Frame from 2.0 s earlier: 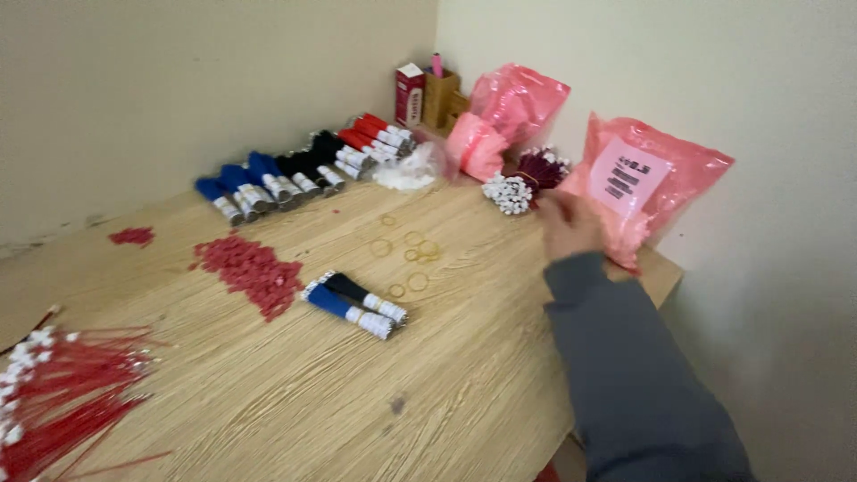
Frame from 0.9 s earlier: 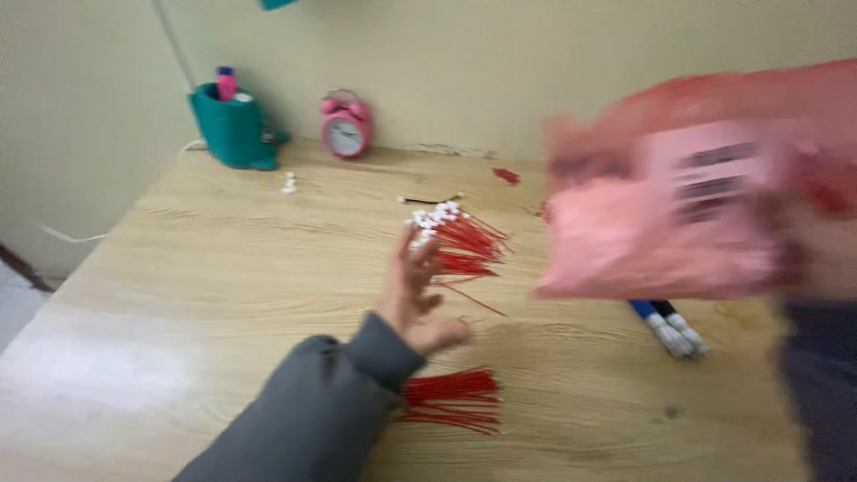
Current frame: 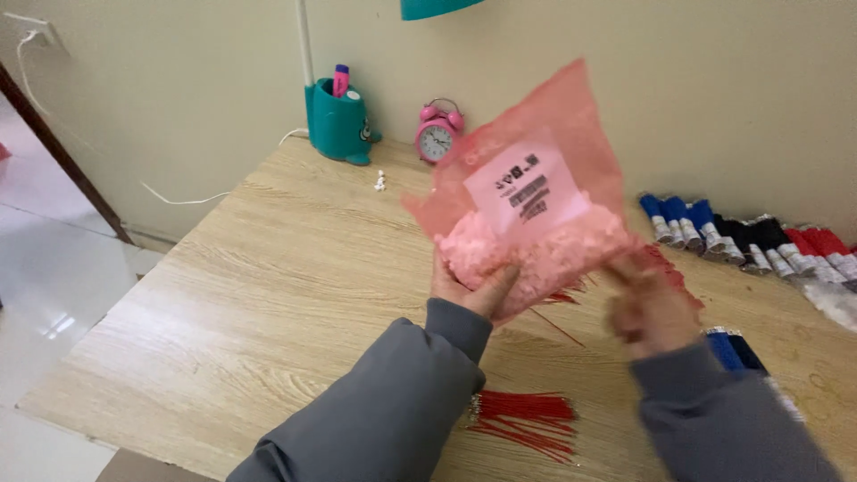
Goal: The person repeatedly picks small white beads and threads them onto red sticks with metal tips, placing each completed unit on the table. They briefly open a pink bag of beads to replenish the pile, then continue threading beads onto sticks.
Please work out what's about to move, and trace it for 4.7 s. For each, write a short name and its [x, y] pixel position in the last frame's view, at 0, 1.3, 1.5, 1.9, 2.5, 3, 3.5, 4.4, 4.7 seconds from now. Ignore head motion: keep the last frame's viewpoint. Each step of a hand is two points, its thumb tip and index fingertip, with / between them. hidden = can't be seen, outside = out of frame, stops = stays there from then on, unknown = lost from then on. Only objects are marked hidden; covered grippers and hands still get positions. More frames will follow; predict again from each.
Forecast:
pink plastic bag of beads with label: [525, 208] [493, 236] [488, 237] [487, 238] [502, 235] [500, 241] [484, 232] [477, 234] [477, 233]
left hand: [512, 270]/[459, 230] [403, 223]/[411, 239] [406, 218]/[409, 232] [407, 241]/[410, 229] [401, 251]/[406, 241] [418, 265]/[420, 255] [426, 264]/[429, 252] stops
right hand: [638, 266]/[620, 249] [495, 261]/[519, 241] [493, 263]/[516, 237] [497, 261]/[526, 224] [504, 255]/[531, 228] [508, 261]/[525, 247] [422, 270]/[431, 250] [417, 270]/[436, 254] [429, 261]/[439, 257]

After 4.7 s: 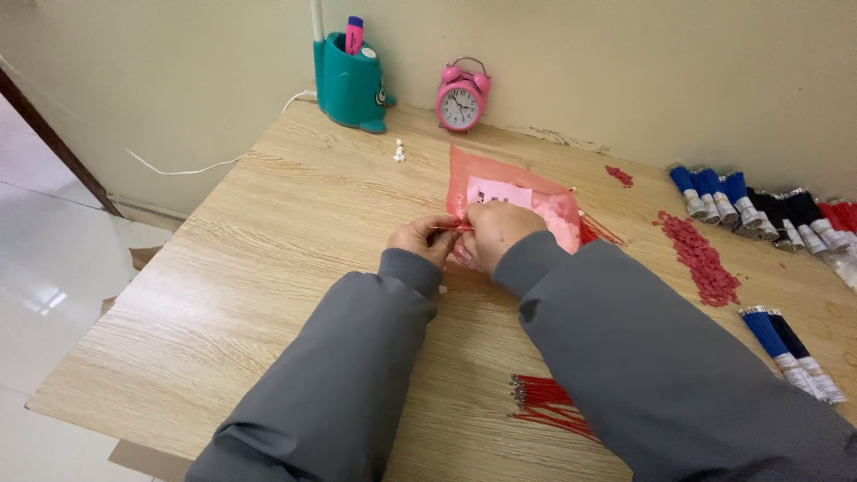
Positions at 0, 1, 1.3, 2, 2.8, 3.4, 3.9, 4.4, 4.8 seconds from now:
pink plastic bag of beads with label: [517, 208] [514, 210] [510, 213] [507, 215] [503, 229] [514, 234] [514, 210] [530, 206] [539, 204]
left hand: [458, 234]/[459, 223] [451, 241]/[449, 240] [455, 233]/[450, 227] [449, 233]/[441, 239] [448, 232]/[449, 232] [449, 238]/[434, 195] [435, 236]/[433, 190] [433, 220]/[437, 197] [432, 242]/[446, 240]
right hand: [468, 239]/[477, 234] [482, 217]/[492, 220] [465, 231]/[477, 228] [461, 229]/[475, 227] [518, 190]/[536, 198] [548, 220]/[569, 227] [582, 181]/[594, 183] [608, 179]/[602, 189] [610, 182]/[604, 185]

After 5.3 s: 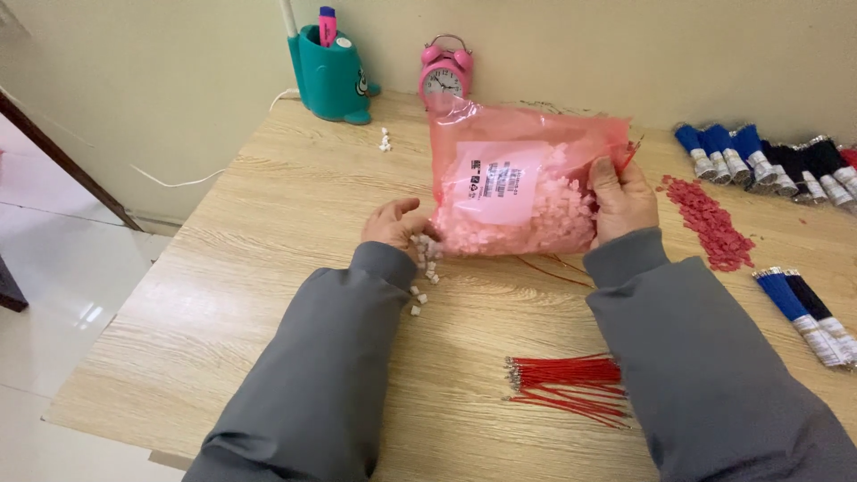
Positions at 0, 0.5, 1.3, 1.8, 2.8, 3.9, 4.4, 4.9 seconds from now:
pink plastic bag of beads with label: [520, 181] [525, 179] [542, 172] [560, 166] [761, 210] outside outside hidden
left hand: [428, 245]/[438, 231] [416, 249]/[438, 240] [401, 226]/[419, 204] [501, 213]/[435, 140] [761, 194]/[690, 126] [775, 371]/[809, 293] unknown
right hand: [595, 153]/[591, 156] [602, 159]/[599, 158] [626, 147]/[619, 156] [645, 164]/[609, 161] [826, 294]/[825, 297] outside outside unknown

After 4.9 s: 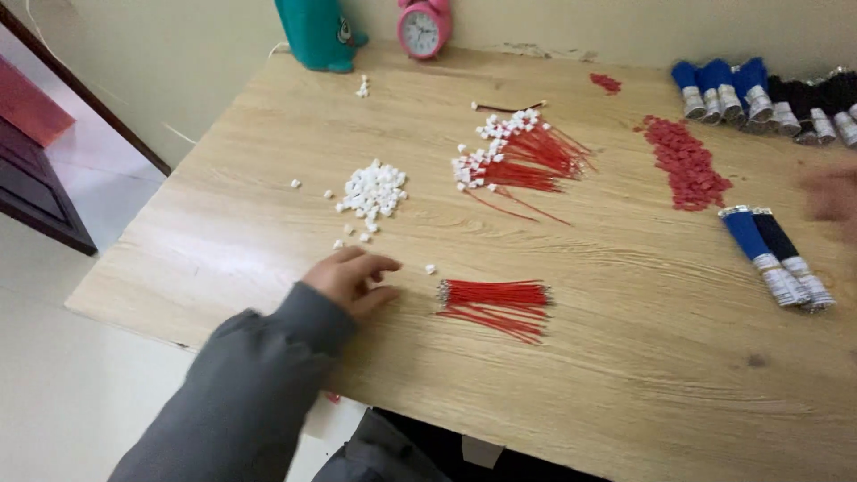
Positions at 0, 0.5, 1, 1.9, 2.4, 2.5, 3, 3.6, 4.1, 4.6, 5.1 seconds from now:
red metal-tipped stick: hidden [406, 261] [429, 242] [428, 241] [429, 242] [430, 243] [428, 244] [426, 244] [438, 261] stops
red metal-tipped stick: hidden [422, 246] hidden hidden hidden hidden hidden hidden [440, 222] [427, 240] [433, 248]
small white bead: [431, 269] [424, 251] [418, 235] [417, 241] [420, 244] [420, 244] [422, 246] [424, 245] [415, 250] [415, 250] hidden
small white bead: [295, 183] [295, 183] [295, 183] [295, 183] [295, 183] [295, 183] [295, 183] [295, 183] [234, 232] [313, 236] [416, 242]
left hand: [394, 289]/[396, 264] [398, 285]/[393, 278] [413, 238]/[419, 229] [413, 241]/[422, 235] [414, 241]/[422, 241] [415, 242]/[422, 242] [416, 242]/[422, 243] [419, 242]/[420, 236] [247, 233]/[238, 220] [346, 213]/[346, 203] [418, 247]/[426, 234]

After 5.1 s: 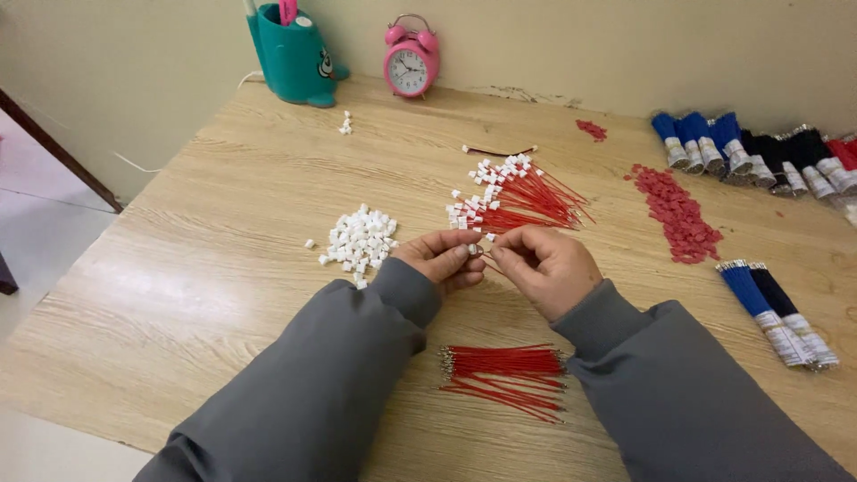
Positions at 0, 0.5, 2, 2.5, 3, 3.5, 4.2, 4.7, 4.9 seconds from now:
small bunch of red metal-tipped sticks: hidden hidden hidden hidden hidden [490, 358] [489, 338] [508, 297] [511, 287]
left hand: [468, 251]/[476, 236] [468, 251]/[477, 238] [469, 256]/[463, 228] [457, 253]/[454, 221] [448, 248]/[446, 220] [444, 244]/[442, 215] [450, 245]/[448, 219] [474, 247]/[488, 224] [511, 275]/[523, 244]
right hand: [494, 253]/[494, 249] [497, 254]/[495, 252] [485, 226]/[495, 226] [523, 226]/[533, 227] [505, 221]/[514, 216] [486, 400]/[496, 343] [495, 344]/[503, 339] [508, 302]/[501, 299] [497, 293]/[493, 295]

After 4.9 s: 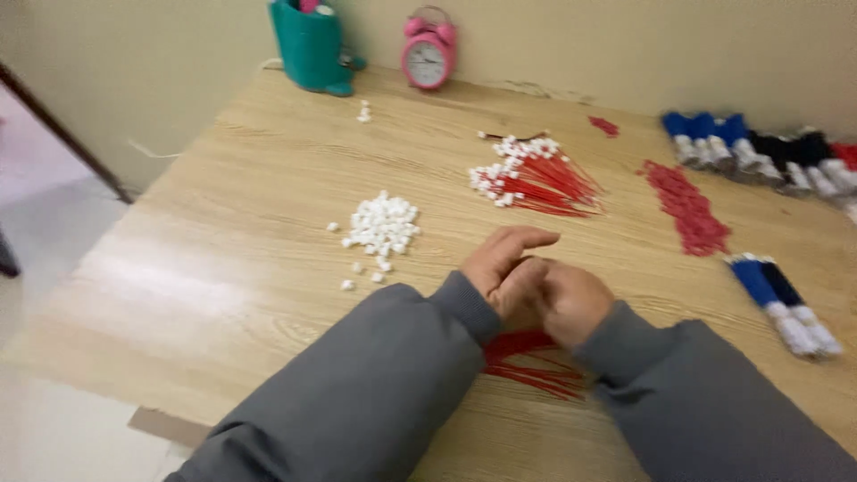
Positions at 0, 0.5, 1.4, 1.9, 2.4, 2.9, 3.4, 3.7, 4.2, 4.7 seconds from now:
small bunch of red metal-tipped sticks: [532, 272] [540, 247] [549, 247] [556, 239] [552, 240] [540, 248] [538, 243] [553, 232] [550, 230] [543, 245]
red metal-tipped stick: hidden hidden hidden [540, 241] [537, 245] [534, 249] [538, 245] [539, 260] stops
small white bead: [332, 226] hidden hidden [509, 244] [507, 245] [510, 251] [510, 242] [496, 247] [496, 247] hidden
small white bead: [348, 284] [348, 284] [348, 284] [348, 284] [348, 284] [348, 284] [348, 284] [348, 284] [424, 263] [501, 242]
left hand: [537, 259]/[548, 230] [335, 229]/[329, 212] [514, 251]/[512, 245] [505, 242]/[508, 236] [502, 239]/[512, 237] [505, 246]/[512, 243] [486, 236]/[484, 220] [348, 295]/[339, 271] [358, 288]/[353, 280] [492, 246]/[493, 233]
right hand: [519, 277]/[514, 280] [524, 253]/[526, 252] [526, 253]/[531, 255] [529, 248]/[533, 243] [531, 253]/[533, 247] [526, 255]/[536, 255] [529, 246]/[527, 245] [542, 233]/[537, 231] [544, 234]/[540, 239] [524, 250]/[524, 251]

